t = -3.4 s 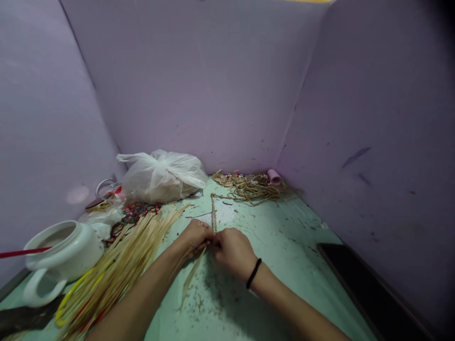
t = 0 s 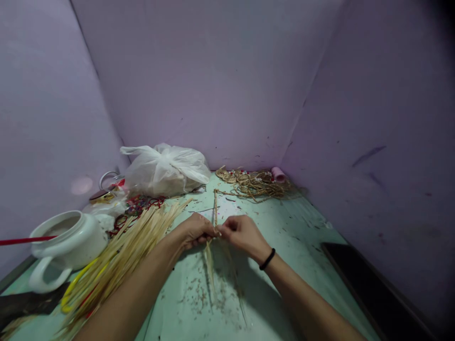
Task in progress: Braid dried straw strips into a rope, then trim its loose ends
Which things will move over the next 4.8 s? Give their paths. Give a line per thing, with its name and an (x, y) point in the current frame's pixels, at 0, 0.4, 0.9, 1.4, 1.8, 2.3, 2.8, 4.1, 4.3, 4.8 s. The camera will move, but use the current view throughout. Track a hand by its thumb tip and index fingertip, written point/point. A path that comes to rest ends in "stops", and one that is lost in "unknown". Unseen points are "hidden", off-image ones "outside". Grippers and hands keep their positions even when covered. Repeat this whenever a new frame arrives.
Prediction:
braided straw rope: (215, 223) (216, 223) (215, 225) (215, 213) (216, 222) (217, 225) (215, 225) (214, 231) stops
left hand: (217, 234)/(212, 236) (215, 235)/(213, 237) (212, 240)/(211, 243) (216, 232)/(215, 236) (219, 236)/(220, 240) (218, 239)/(213, 237) (216, 237)/(212, 237) (171, 210)/(172, 211) (176, 209)/(178, 208) (173, 201)/(174, 204)
right hand: (219, 229)/(221, 236) (216, 236)/(218, 240) (219, 237)/(220, 237) (220, 239)/(221, 239) (215, 237)/(218, 239) (224, 240)/(224, 244) (221, 236)/(222, 240) (216, 239)/(219, 242) stops

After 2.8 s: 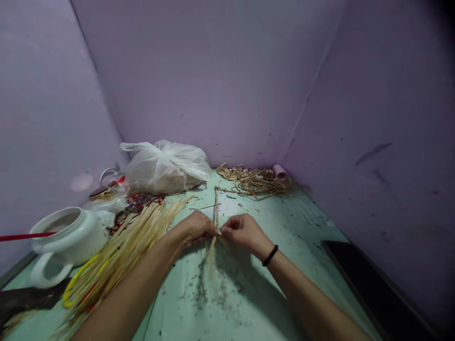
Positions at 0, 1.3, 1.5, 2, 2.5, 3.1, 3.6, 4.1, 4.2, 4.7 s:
long dried straw strip: hidden hidden hidden (167, 209) (179, 246) (182, 258) (180, 279) (242, 282) (242, 282) (254, 282)
left hand: (218, 234)/(213, 235) (171, 207)/(172, 208) (177, 206)/(179, 205) (174, 198)/(175, 201) (202, 238)/(205, 237) (208, 237)/(209, 240) (214, 236)/(213, 240) (218, 236)/(215, 238) stops

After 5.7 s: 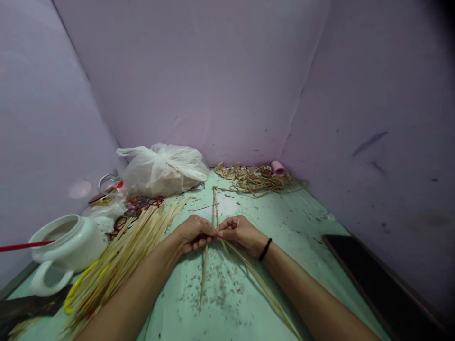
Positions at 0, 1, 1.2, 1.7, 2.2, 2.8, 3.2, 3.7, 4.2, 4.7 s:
long dried straw strip: (260, 283) hidden hidden (254, 276) (253, 294) (241, 298) (241, 303) (252, 304) (264, 293) (243, 300)
left hand: (216, 233)/(214, 237) (215, 235)/(211, 240) (214, 234)/(210, 239) (212, 233)/(209, 234) (211, 236)/(208, 237) (206, 242)/(205, 247) unknown
right hand: (218, 236)/(220, 233) (221, 241)/(220, 246) (218, 244)/(213, 249) (218, 227)/(218, 229) (213, 237)/(215, 241) (213, 238)/(214, 243) (220, 241)/(219, 238) (210, 240)/(217, 244) (220, 242)/(221, 244) (217, 250)/(216, 255)

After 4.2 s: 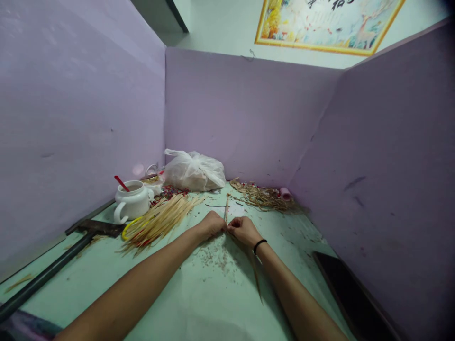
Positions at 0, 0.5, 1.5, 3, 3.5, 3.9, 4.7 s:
long dried straw strip: (255, 273) (239, 273) (205, 273) (204, 262) (206, 264) (203, 263) (195, 260)

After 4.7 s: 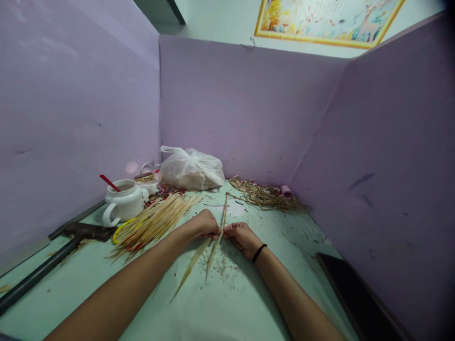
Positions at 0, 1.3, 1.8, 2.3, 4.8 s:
long dried straw strip: (193, 263) hidden hidden (249, 258) hidden

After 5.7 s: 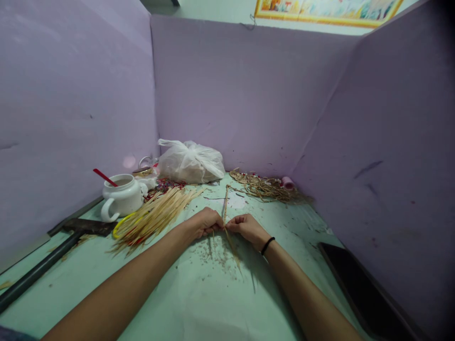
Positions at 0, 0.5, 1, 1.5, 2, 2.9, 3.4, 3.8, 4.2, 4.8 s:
long dried straw strip: hidden hidden (200, 260) (200, 260) (202, 260) (238, 269) hidden hidden hidden hidden

